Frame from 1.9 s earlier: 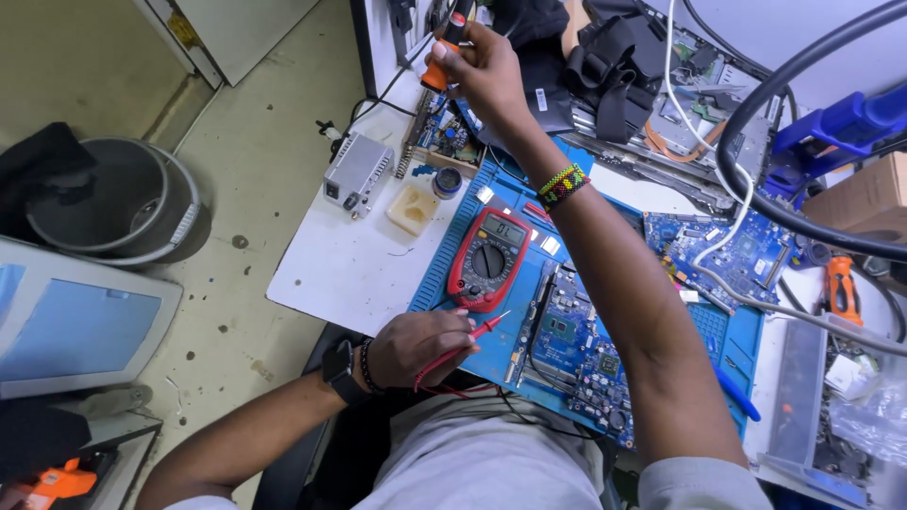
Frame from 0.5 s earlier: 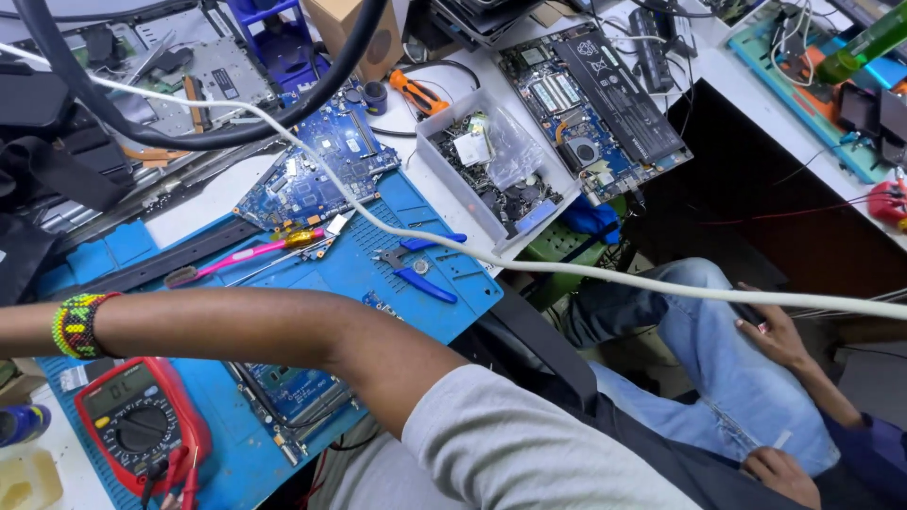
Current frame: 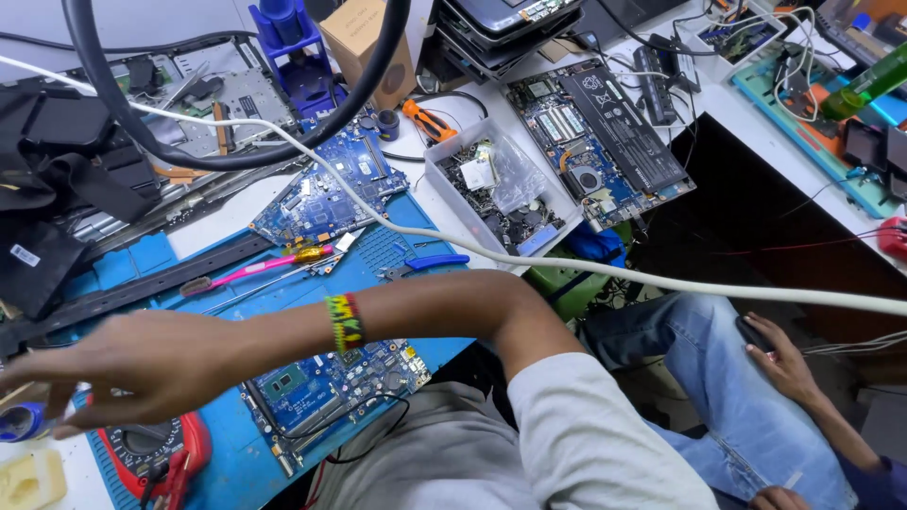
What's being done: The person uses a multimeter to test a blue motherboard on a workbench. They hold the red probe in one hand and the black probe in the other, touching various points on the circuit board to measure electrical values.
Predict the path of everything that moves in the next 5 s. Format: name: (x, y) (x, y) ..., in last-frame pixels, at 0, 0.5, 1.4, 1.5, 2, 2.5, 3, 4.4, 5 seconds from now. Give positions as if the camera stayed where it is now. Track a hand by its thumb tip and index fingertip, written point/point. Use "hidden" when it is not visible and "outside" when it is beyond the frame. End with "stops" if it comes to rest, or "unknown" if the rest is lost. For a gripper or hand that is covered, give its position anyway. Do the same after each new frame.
red multimeter probe: hidden (226, 508) outside outside outside outside (257, 465) (236, 460) (205, 489)
black multimeter probe: (323, 417) (323, 417) (323, 417) (323, 417) (351, 396) (379, 377) (406, 358) (418, 330) (422, 325)
right hand: (61, 431)/outside (345, 379)/(321, 350) (346, 329)/(339, 309) (346, 352)/(334, 333) (270, 402)/(231, 416) (310, 335)/(302, 338) (375, 373)/(384, 356) (390, 347)/(397, 343) (395, 344)/(402, 339)

